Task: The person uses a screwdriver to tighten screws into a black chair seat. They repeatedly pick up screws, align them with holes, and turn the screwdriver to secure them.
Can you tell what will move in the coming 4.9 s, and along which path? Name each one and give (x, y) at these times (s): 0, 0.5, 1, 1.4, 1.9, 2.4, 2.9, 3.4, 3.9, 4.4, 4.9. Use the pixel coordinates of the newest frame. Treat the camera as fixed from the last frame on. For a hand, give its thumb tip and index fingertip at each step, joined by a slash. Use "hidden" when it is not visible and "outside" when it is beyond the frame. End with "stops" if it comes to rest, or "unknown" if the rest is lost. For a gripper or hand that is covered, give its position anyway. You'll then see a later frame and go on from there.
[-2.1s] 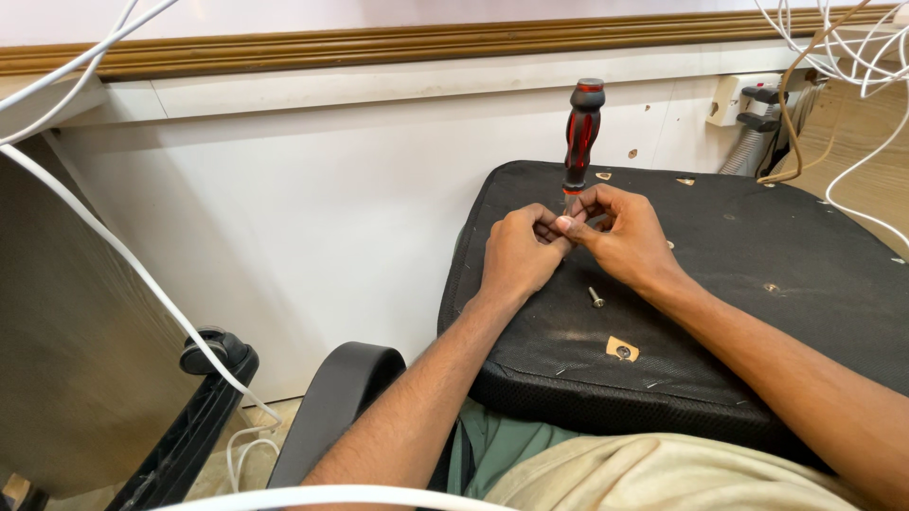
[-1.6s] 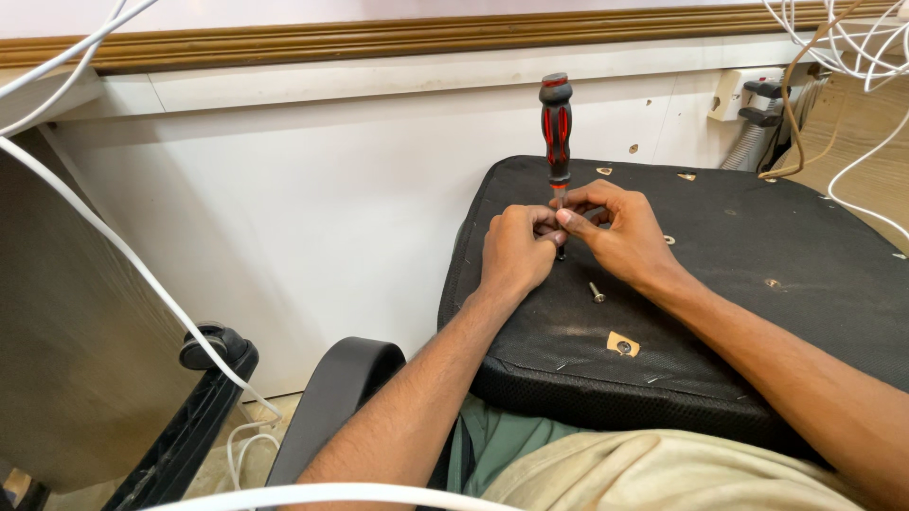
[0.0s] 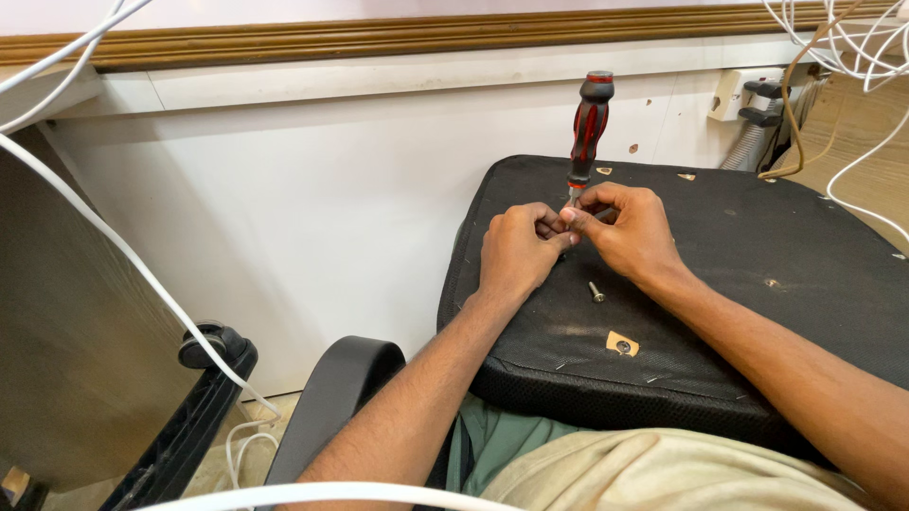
red and black screwdriver: (584, 148) (580, 151) (576, 148) (572, 148) (580, 149) (580, 149) (584, 148) (589, 153) (586, 146) (590, 149) (642, 149)
left hand: (576, 237)/(561, 237) (568, 237)/(562, 237) (572, 232)/(560, 232) (563, 233)/(564, 234) (568, 228)/(560, 224) (570, 239)/(562, 236) (574, 232)/(565, 229) (570, 239)/(563, 234) (568, 237)/(565, 239) (575, 236)/(564, 236) (611, 233)/(602, 235)
right hand: (566, 213)/(569, 211) (560, 214)/(556, 203) (563, 216)/(564, 211) (561, 214)/(559, 208) (559, 216)/(569, 214) (563, 213)/(559, 207) (563, 213)/(569, 210) (560, 218)/(560, 214) (566, 209)/(566, 212) (567, 213)/(569, 212) (609, 203)/(614, 205)

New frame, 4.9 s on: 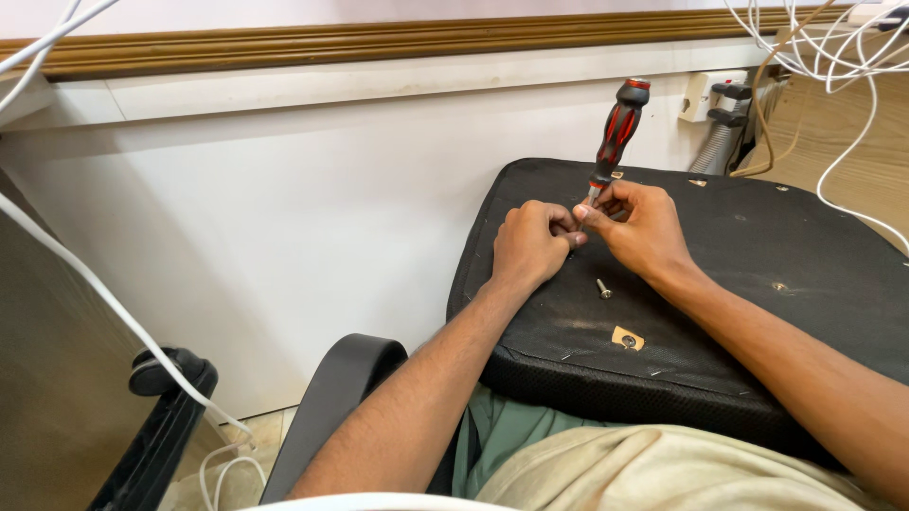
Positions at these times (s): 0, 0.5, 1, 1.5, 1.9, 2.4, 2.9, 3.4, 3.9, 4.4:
red and black screwdriver: (609, 153) (651, 150) (654, 154) (634, 155) (637, 158) (632, 157) (633, 157) (633, 156) (618, 156) (615, 157)
short black screw: hidden (618, 245) hidden hidden hidden (608, 248) (607, 247) (606, 246) (604, 245) (598, 247)
left hand: (583, 238)/(574, 240) (629, 234)/(623, 232) (627, 234)/(615, 234) (618, 230)/(607, 236) (624, 236)/(608, 235) (619, 235)/(609, 232) (616, 236)/(610, 236) (616, 234)/(609, 234) (607, 226)/(602, 236) (604, 226)/(600, 238)
right hand: (579, 208)/(585, 210) (626, 210)/(622, 200) (622, 211)/(630, 209) (613, 214)/(610, 207) (616, 216)/(615, 211) (611, 215)/(616, 212) (619, 195)/(612, 178) (611, 200)/(628, 187) (602, 208)/(595, 205) (598, 208)/(597, 206)

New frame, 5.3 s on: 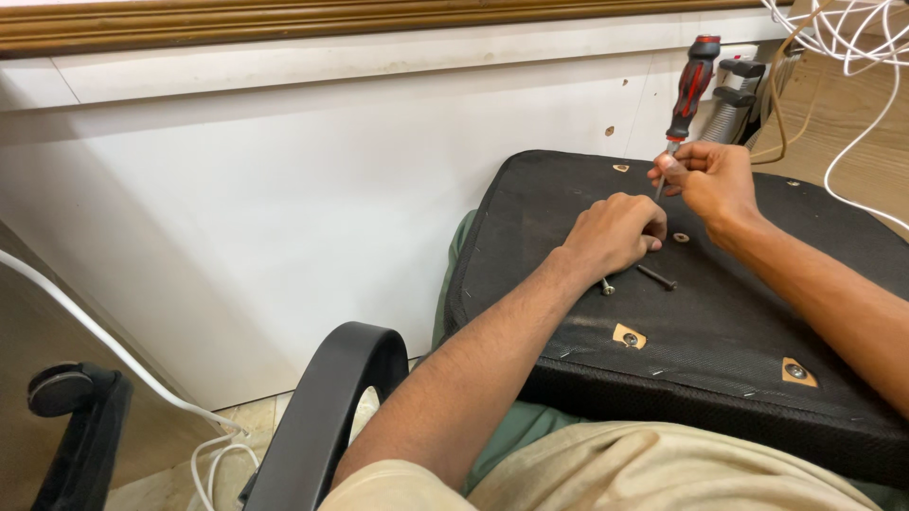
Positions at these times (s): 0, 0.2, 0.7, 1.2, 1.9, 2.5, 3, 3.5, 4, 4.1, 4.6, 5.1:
red and black screwdriver: (683, 114) (670, 115) (651, 113) (634, 115) (599, 106) (582, 92) (566, 87) (587, 92) (590, 99) (595, 99) (616, 96) (618, 94)
left hand: (657, 245)/(657, 242) (642, 202)/(640, 201) (576, 182)/(572, 185) (564, 186)/(562, 185) (564, 184)/(559, 179) (532, 170)/(545, 167) (527, 171)/(536, 161) (559, 174)/(547, 174) (565, 175)/(560, 170) (569, 174)/(564, 170) (591, 179)/(585, 173) (597, 172)/(588, 177)
right hand: (660, 159)/(658, 164) (649, 159)/(646, 164) (611, 144)/(608, 148) (594, 145)/(591, 148) (570, 145)/(574, 145) (554, 138)/(561, 141) (544, 134)/(548, 134) (559, 136)/(563, 139) (566, 144)/(567, 146) (569, 147)/(567, 142) (589, 148)/(594, 146) (590, 147)/(600, 150)

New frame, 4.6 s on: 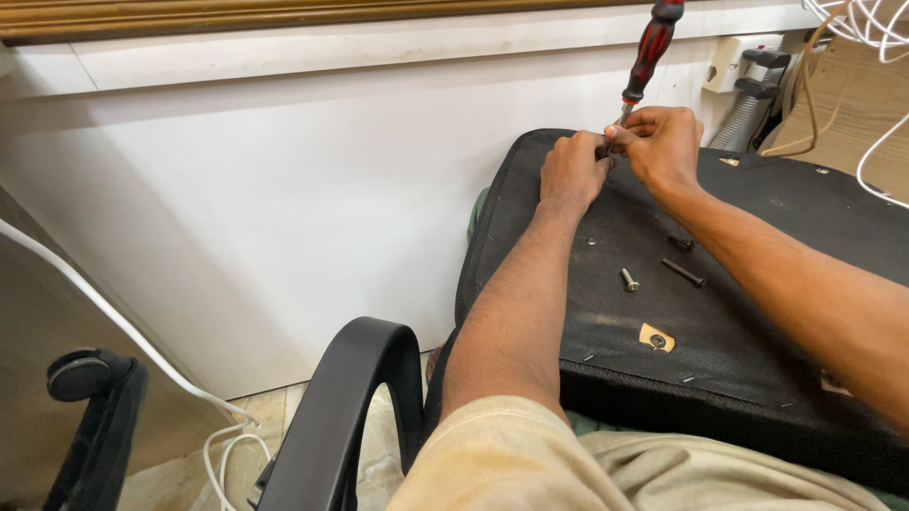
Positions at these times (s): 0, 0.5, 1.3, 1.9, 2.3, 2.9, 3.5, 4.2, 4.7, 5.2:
red and black screwdriver: (641, 74) (643, 72) (633, 70) (646, 70) (624, 75) (639, 73) (658, 82) (650, 80) (630, 80) (619, 82)
right hand: (611, 130)/(617, 128) (612, 129)/(623, 132) (609, 124)/(616, 121) (617, 126)/(622, 122) (612, 125)/(606, 120) (615, 131)/(618, 122) (619, 127)/(622, 120) (614, 130)/(617, 128) (606, 132)/(613, 131) (602, 129)/(598, 129)

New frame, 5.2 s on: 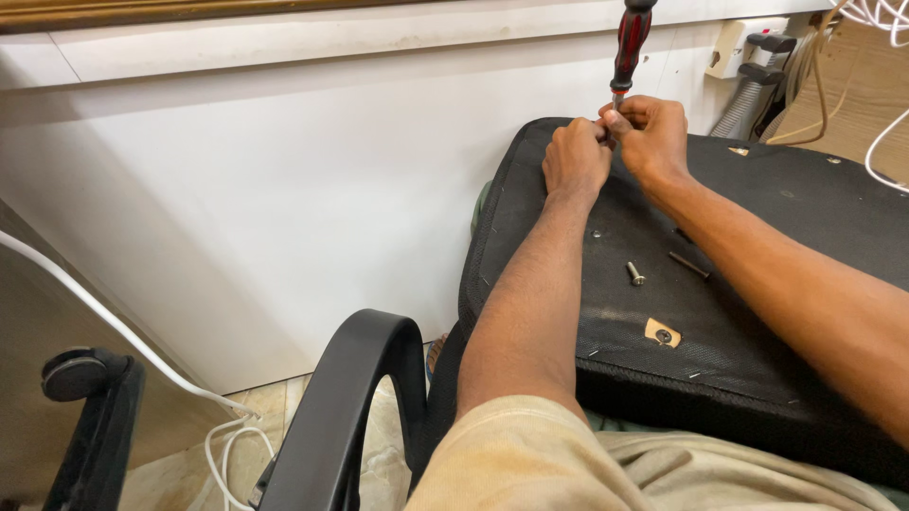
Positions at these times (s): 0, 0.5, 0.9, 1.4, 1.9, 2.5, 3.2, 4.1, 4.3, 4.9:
red and black screwdriver: (625, 64) (623, 68) (635, 67) (631, 69) (653, 87) (658, 97) (678, 83) (636, 67) (620, 64) (610, 64)
left hand: (610, 142)/(608, 148) (609, 139)/(596, 138) (608, 141)/(600, 145) (611, 137)/(603, 138) (615, 152)/(612, 147) (611, 159)/(608, 151) (612, 152)/(607, 143) (610, 147)/(595, 159) (597, 153)/(589, 161) (588, 147)/(577, 152)
right hand: (607, 114)/(602, 114) (602, 117)/(611, 117) (610, 117)/(608, 113) (604, 121)/(611, 118) (617, 129)/(621, 128) (618, 137)/(619, 134) (622, 130)/(619, 128) (606, 114)/(610, 118) (598, 120)/(597, 122) (593, 126)/(587, 127)

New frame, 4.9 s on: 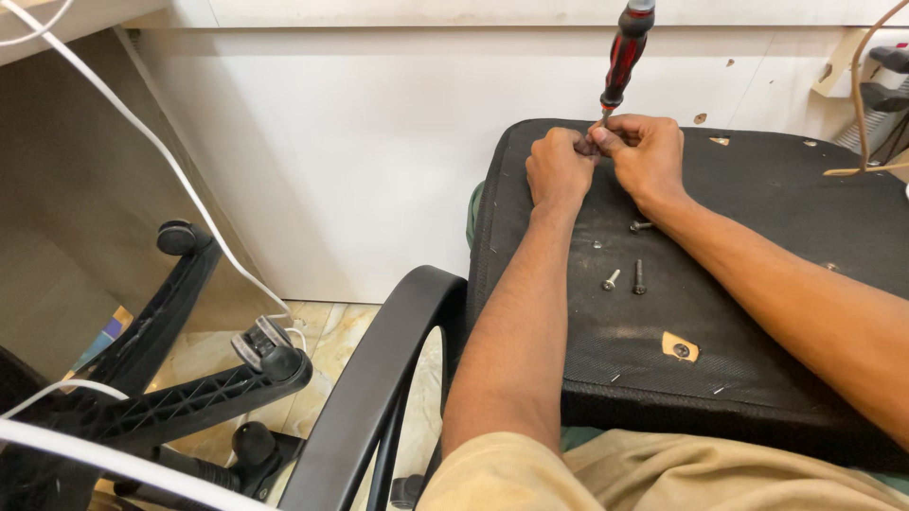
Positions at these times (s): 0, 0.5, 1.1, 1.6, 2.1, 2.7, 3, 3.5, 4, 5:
red and black screwdriver: (618, 75) (641, 65) (651, 60) (651, 62) (657, 60) (651, 68) (681, 64) (689, 62) (651, 62) (679, 62)
left hand: (596, 149)/(586, 153) (610, 147)/(602, 154) (629, 140)/(624, 145) (627, 139)/(623, 135) (630, 145)/(627, 147) (625, 138)/(620, 135) (627, 146)/(628, 148) (643, 135)/(631, 138) (634, 136)/(633, 129) (638, 130)/(634, 134)
right hand: (596, 130)/(592, 130) (606, 125)/(612, 127) (626, 122)/(627, 121) (627, 125)/(633, 125) (635, 119)/(624, 120) (623, 124)/(627, 126) (633, 122)/(629, 121) (639, 123)/(642, 124) (636, 118)/(633, 109) (635, 121)/(643, 122)

